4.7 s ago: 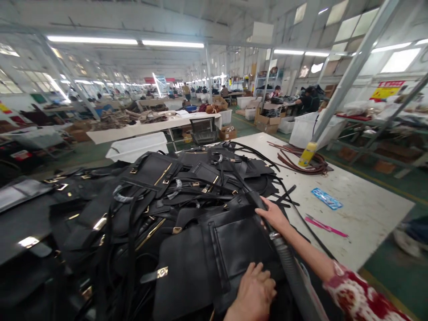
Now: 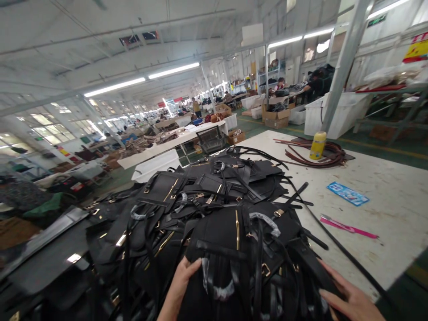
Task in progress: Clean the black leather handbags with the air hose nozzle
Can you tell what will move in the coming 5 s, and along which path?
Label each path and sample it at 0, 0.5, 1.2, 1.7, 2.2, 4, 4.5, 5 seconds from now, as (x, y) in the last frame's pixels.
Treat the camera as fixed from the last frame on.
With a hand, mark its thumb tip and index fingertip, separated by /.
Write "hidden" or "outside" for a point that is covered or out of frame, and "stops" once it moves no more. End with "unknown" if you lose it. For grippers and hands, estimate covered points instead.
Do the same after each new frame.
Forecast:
black air hose nozzle: (314, 270) (301, 276) (279, 287) (241, 301) (243, 294) (254, 246) (255, 237) (238, 231)
black leather handbag: (217, 259) (145, 209) hidden hidden hidden hidden hidden hidden
black leather handbag: (278, 236) (278, 236) (237, 257) (235, 260) (239, 258) hidden hidden (234, 289)
left hand: (201, 260)/(204, 255) (156, 187)/(153, 187) (217, 291)/(211, 285) (219, 291)/(220, 294) (223, 280)/(231, 288) unknown

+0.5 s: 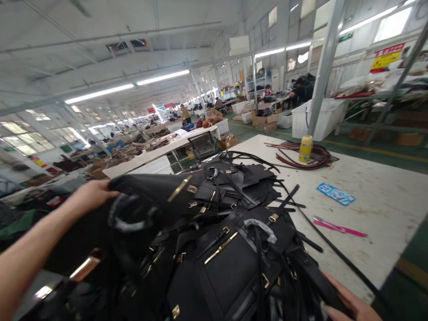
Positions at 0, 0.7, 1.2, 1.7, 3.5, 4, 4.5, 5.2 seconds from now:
black air hose nozzle: (300, 288) (278, 303) outside (241, 316) (250, 258) (251, 248) (234, 243) outside
black leather handbag: (234, 263) (235, 272) (233, 274) (237, 271) hidden hidden (235, 308) (240, 290)
left hand: (143, 202)/(140, 201) (213, 313)/(207, 306) (215, 313)/(217, 316) (220, 300)/(228, 307) unknown

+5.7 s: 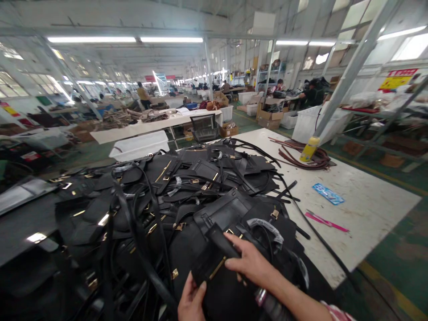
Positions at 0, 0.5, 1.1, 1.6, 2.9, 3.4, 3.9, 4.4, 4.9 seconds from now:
black air hose nozzle: (223, 243) (250, 227) (255, 266) (258, 233) (262, 234) (266, 265) (280, 277) (280, 253) (279, 233)
black leather handbag: (234, 276) (235, 273) (235, 269) (220, 279) (232, 279) (250, 301) (255, 310) (255, 299) (246, 302)
left hand: (204, 282)/(194, 270) (207, 278)/(199, 266) (218, 261)/(214, 258) (190, 276)/(187, 272) (239, 234)/(235, 233) (251, 260)/(249, 261) (251, 258)/(250, 262) (248, 259)/(253, 248) (236, 264)/(236, 257)
right hand: (232, 267)/(226, 236) (252, 235)/(252, 217) (267, 297)/(252, 255) (273, 246)/(254, 231) (273, 252)/(260, 225) (297, 292)/(266, 253) (320, 315)/(279, 269) (305, 280)/(277, 244) (293, 256)/(278, 225)

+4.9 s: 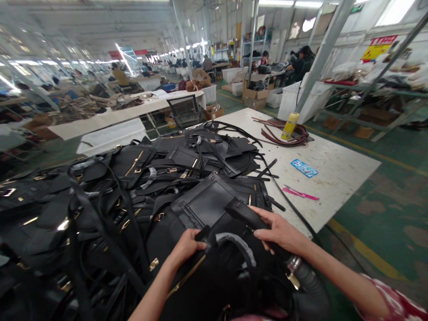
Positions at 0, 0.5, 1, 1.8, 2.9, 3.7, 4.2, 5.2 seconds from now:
black air hose nozzle: (245, 216) (245, 280) (255, 218) (241, 241) (212, 216) (209, 198) (213, 200) (215, 206)
black leather handbag: (217, 281) (205, 285) (199, 264) (191, 237) hidden (205, 244) (208, 239) (214, 247)
right hand: (256, 236)/(246, 208) (268, 312)/(244, 270) (274, 257)/(260, 212) (255, 263)/(241, 233) (215, 227)/(208, 212) (212, 209)/(212, 193) (219, 209)/(217, 195) (227, 218)/(219, 198)

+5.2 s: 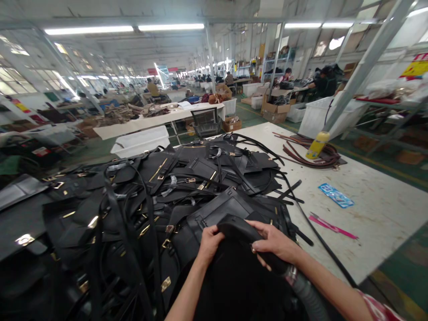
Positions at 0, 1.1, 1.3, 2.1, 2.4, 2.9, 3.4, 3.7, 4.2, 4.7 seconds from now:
black air hose nozzle: (239, 230) (180, 312) outside (211, 298) (212, 307) outside outside outside outside (234, 293)
black leather handbag: (234, 276) (226, 276) (229, 273) (228, 274) (231, 278) (227, 274) (230, 278) (236, 274) (239, 267) (237, 249)
left hand: (227, 231)/(229, 233) (163, 296)/(170, 287) (167, 295)/(173, 285) (177, 295)/(184, 282) outside/(207, 318) (192, 306)/(205, 296) (192, 312)/(205, 300) (198, 314)/(213, 301) (205, 310)/(218, 302) (202, 280)/(201, 267)
right hand: (254, 247)/(243, 220) outside/(183, 294) outside/(181, 302) outside/(212, 280) outside/(209, 287) outside outside outside outside outside/(240, 276)

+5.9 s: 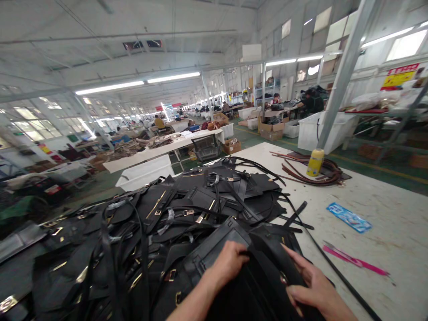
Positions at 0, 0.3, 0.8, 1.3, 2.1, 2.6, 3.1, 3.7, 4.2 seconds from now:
black air hose nozzle: (274, 253) (326, 267) (303, 286) (273, 246) (292, 290) (285, 270) (255, 273) (205, 293) (209, 285)
black leather handbag: (254, 281) (177, 226) (173, 200) stops
black leather handbag: (207, 254) (207, 254) (217, 268) (216, 271) outside outside outside outside outside
left hand: (247, 258)/(253, 262) (185, 163)/(187, 170) (248, 294)/(248, 267) (240, 303)/(248, 290) outside/(289, 314) outside/(289, 315) outside/(294, 315) outside outside
right hand: (290, 291)/(278, 245) (353, 313)/(338, 268) outside/(307, 278) (273, 260)/(271, 234) (303, 313)/(283, 272) (297, 292)/(284, 263) (267, 310)/(255, 265) (214, 320)/(209, 277) (216, 312)/(212, 271)

